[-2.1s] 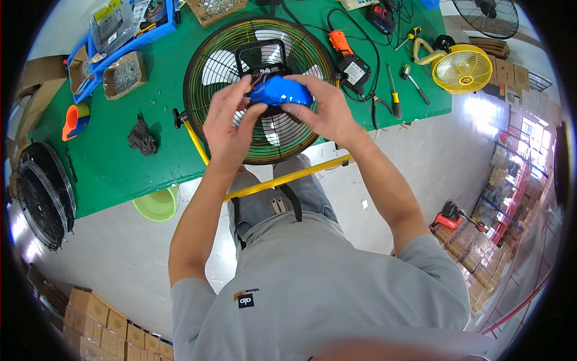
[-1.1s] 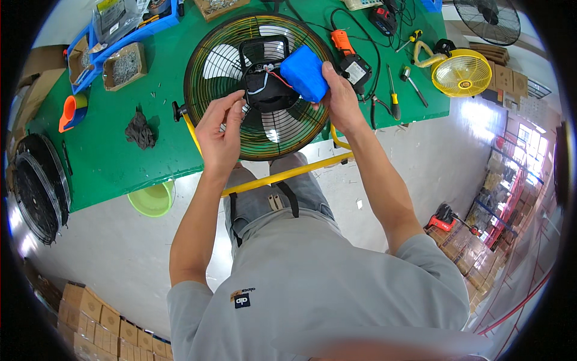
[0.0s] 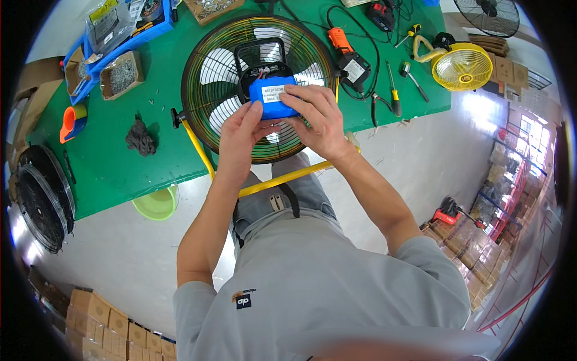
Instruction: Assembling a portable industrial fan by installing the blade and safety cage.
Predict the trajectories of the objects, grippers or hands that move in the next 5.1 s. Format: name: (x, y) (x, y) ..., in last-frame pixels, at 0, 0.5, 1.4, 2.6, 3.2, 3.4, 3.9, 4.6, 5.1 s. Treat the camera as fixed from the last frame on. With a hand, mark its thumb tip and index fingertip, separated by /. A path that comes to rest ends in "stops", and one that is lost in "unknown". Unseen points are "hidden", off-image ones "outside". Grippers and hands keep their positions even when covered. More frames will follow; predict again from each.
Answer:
left hand: (255, 103)/(269, 101) (257, 110)/(265, 97) (259, 110)/(266, 96) (259, 110)/(265, 97) (260, 109)/(266, 97) (260, 109)/(266, 97) (260, 109)/(266, 97) (264, 108)/(266, 97) (258, 117)/(247, 98)
right hand: (291, 118)/(285, 96) (285, 121)/(294, 81) unknown

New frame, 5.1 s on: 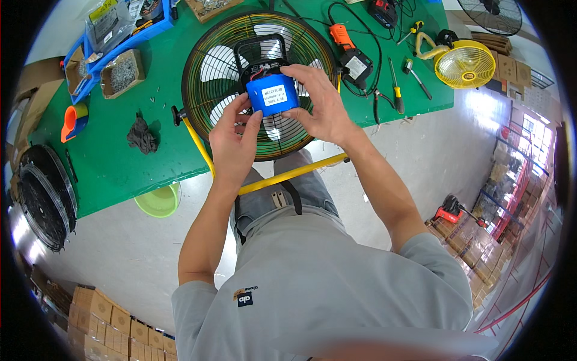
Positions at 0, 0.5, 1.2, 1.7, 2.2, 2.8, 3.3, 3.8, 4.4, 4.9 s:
blue battery pack: (272, 95) (278, 105) (277, 106) (277, 105) (277, 106) (274, 90) (268, 89) stops
left hand: (259, 114)/(248, 95) (268, 123)/(253, 106) (272, 125)/(254, 105) (275, 125)/(255, 104) (265, 113)/(252, 102) (253, 122)/(238, 101) (261, 122)/(242, 96) (263, 123)/(242, 97) (261, 115)/(240, 91) (262, 115)/(240, 91)
right hand: (290, 113)/(286, 70) (294, 122)/(293, 83) stops

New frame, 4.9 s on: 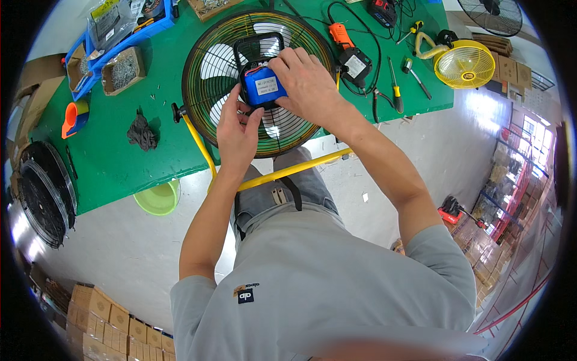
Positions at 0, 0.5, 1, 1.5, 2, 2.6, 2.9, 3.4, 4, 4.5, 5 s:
blue battery pack: (266, 86) (267, 85) (266, 85) (267, 85) (275, 104) (276, 113) (277, 113) (276, 110) (277, 107) (282, 99) (299, 108)
left hand: (261, 112)/(240, 88) (261, 111)/(240, 87) (262, 111)/(240, 87) (262, 110)/(240, 87) (252, 95)/(265, 91) (275, 109)/(265, 90) (275, 108)/(265, 89) (274, 103)/(256, 74) (273, 97)/(260, 66) (273, 89)/(262, 64) (301, 123)/(288, 86)
right hand: (283, 96)/(275, 67) (282, 97)/(276, 67) (282, 95)/(277, 66) (284, 94)/(279, 58) (294, 114)/(277, 79) (268, 71)/(268, 61) (270, 67)/(270, 63) (271, 63)/(270, 63) (274, 63)/(274, 62) (272, 61)/(273, 56) (332, 90)/(339, 83)

